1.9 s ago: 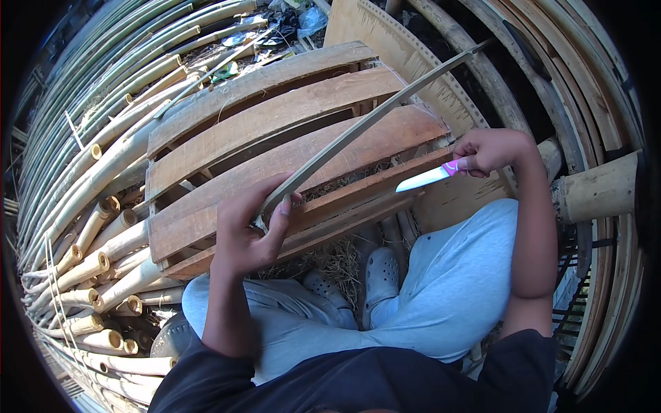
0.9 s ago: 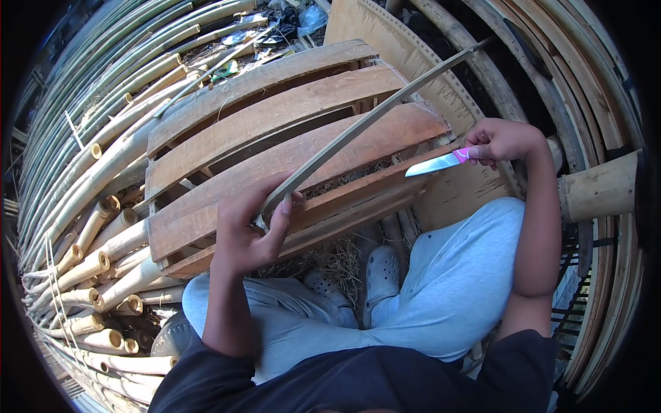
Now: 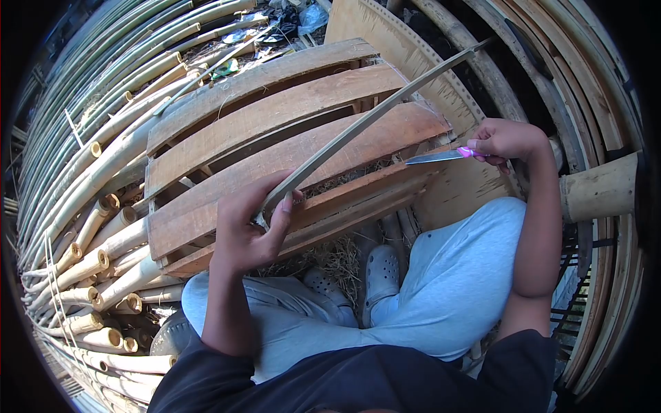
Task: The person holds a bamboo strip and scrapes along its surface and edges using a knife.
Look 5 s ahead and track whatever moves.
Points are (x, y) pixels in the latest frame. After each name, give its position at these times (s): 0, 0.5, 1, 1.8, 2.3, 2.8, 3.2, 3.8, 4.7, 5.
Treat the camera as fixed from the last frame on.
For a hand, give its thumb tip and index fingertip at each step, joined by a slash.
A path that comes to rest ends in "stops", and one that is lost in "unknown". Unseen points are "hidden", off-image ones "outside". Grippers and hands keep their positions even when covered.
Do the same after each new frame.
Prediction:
knife with pink handle: (456, 154) (447, 149) (462, 151) (469, 127) (410, 139) (401, 148) (414, 151) (408, 169) (457, 130) (445, 141)
right hand: (467, 148)/(486, 162) (457, 145)/(477, 160) (468, 143)/(488, 160) (482, 127)/(488, 132) (412, 160)/(432, 160) (415, 157)/(417, 152) (431, 145)/(417, 137) (430, 162)/(393, 153) (460, 134)/(461, 127) (456, 150)/(450, 139)

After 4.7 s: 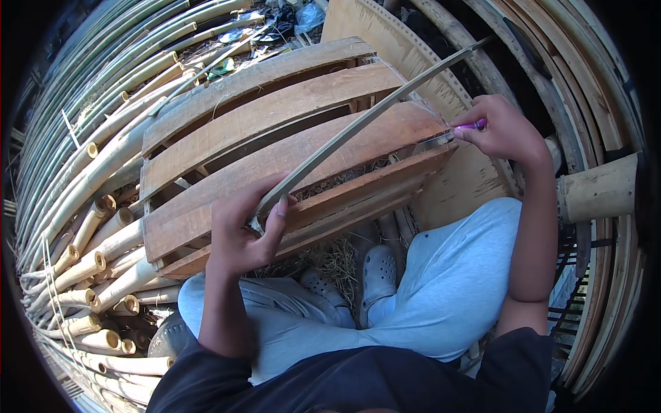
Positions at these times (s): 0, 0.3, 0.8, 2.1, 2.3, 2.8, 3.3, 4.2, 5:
knife with pink handle: (454, 130) (443, 142) (455, 129) (434, 141) (403, 144) (394, 146) (520, 97) (509, 70) (476, 69)
right hand: (458, 134)/(459, 127) (453, 150)/(448, 139) (459, 146)/(467, 139) (430, 144)/(431, 140) (410, 157)/(423, 160) (397, 164)/(411, 165) (475, 123)/(475, 123) (494, 74)/(499, 82) (479, 72)/(480, 73)

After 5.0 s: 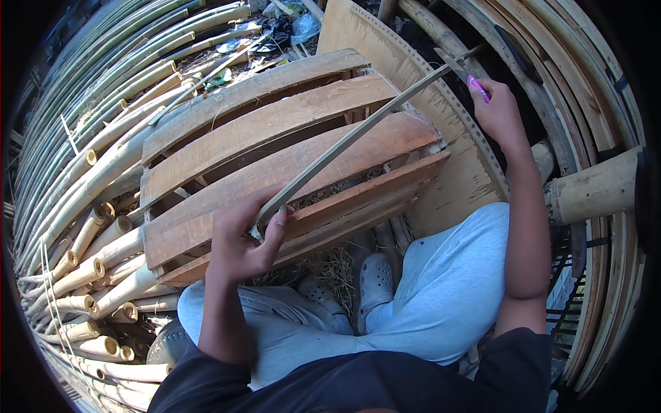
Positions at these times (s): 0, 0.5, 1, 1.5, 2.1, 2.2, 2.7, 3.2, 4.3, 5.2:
knife with pink handle: (467, 78) (474, 77) (467, 69) (480, 61) (483, 68) (482, 66) (488, 71) (482, 67) (481, 86) (456, 68)
right hand: (470, 81)/(471, 81) (479, 83)/(477, 79) (486, 76)/(473, 65) (497, 75)/(488, 61) (496, 74)/(493, 65) (493, 69)/(491, 61) (501, 78)/(496, 69) (493, 71)/(490, 67) (494, 86)/(493, 83) (439, 79)/(445, 86)

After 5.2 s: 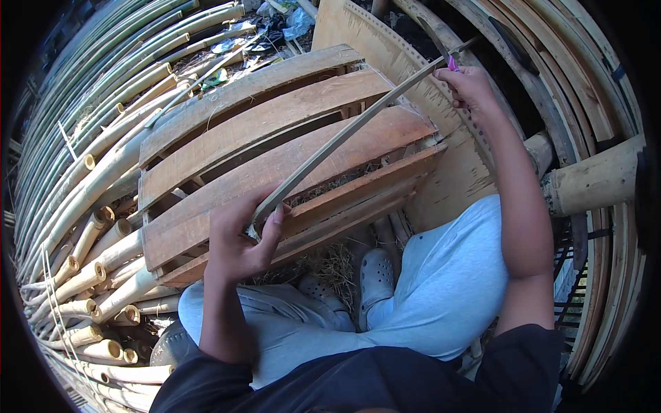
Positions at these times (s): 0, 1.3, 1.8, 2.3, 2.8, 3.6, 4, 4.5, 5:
long bamboo strip: (355, 123) (359, 113) (360, 111) (358, 108) (365, 116) (365, 116) (364, 119) (359, 117) (350, 118)
knife with pink handle: (450, 60) (409, 75) (425, 64) (390, 80) (411, 73) (406, 77) (420, 72) (347, 120) (380, 92)
left hand: (277, 212)/(282, 184) (264, 198)/(273, 181) (262, 198)/(270, 181) (259, 193)/(266, 177) (273, 208)/(279, 183) (274, 209)/(280, 183) (280, 213)/(284, 184) (277, 205)/(278, 184) (251, 201)/(259, 186)
right hand: (434, 71)/(439, 79) (414, 74)/(423, 106) (419, 66)/(422, 89) (400, 73)/(407, 99) (412, 73)/(421, 97) (411, 72)/(424, 98) (414, 75)/(424, 104) (364, 113)/(377, 136) (384, 95)/(395, 118)

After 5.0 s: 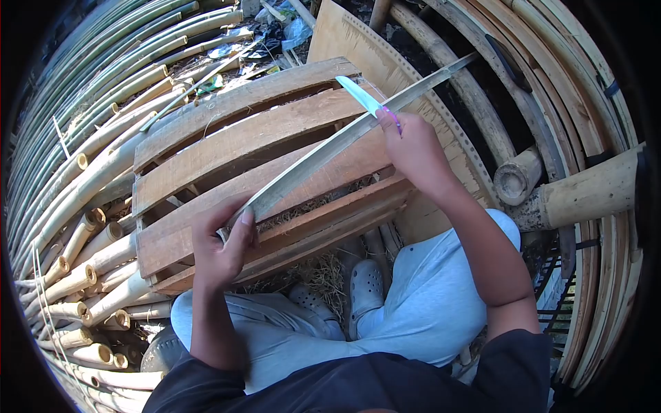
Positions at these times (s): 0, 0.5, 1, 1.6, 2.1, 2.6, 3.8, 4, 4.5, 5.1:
long bamboo strip: (348, 135) (357, 125) (353, 127) (354, 123) (354, 129) (352, 129) (349, 125) (351, 125) (358, 127) (357, 126)
knife with pink handle: (377, 109) (415, 89) (400, 88) (393, 93) (410, 90) (417, 87) (402, 88) (419, 83) (404, 91) (377, 103)
left hand: (249, 213)/(257, 199) (248, 212)/(262, 187) (248, 210)/(259, 188) (246, 203)/(255, 185) (239, 202)/(248, 197) (242, 207)/(246, 192) (239, 204)/(242, 188) (237, 204)/(242, 188) (249, 207)/(255, 191) (247, 206)/(252, 190)
right hand: (380, 113)/(390, 135) (426, 89)/(431, 113) (409, 90)/(412, 115) (405, 93)/(411, 115) (409, 89)/(413, 110) (417, 88)/(420, 106) (405, 90)/(407, 118) (415, 85)/(418, 112) (405, 84)/(416, 109) (388, 99)/(399, 122)

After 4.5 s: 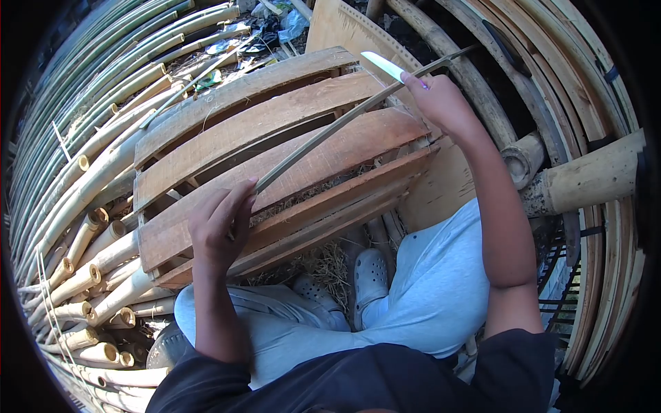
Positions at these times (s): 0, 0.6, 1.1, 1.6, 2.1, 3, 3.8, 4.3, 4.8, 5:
knife with pink handle: (402, 76) (375, 88) (429, 69) (421, 72) (420, 74) (412, 74) (393, 81) (374, 93) (405, 77) (364, 99)
left hand: (248, 195)/(253, 178) (246, 194)/(251, 177) (251, 195)/(256, 177) (268, 219)/(261, 180) (248, 209)/(258, 189) (239, 209)/(254, 190) (238, 215)/(252, 189) (236, 205)/(251, 187) stops
right hand: (402, 68)/(414, 94) (385, 84)/(397, 107) (425, 72)/(427, 100) (421, 72)/(425, 89) (421, 78)/(428, 95) (420, 72)/(424, 98) (393, 81)/(400, 109) (380, 93)/(388, 116) (395, 80)/(401, 106) (376, 93)/(386, 118)

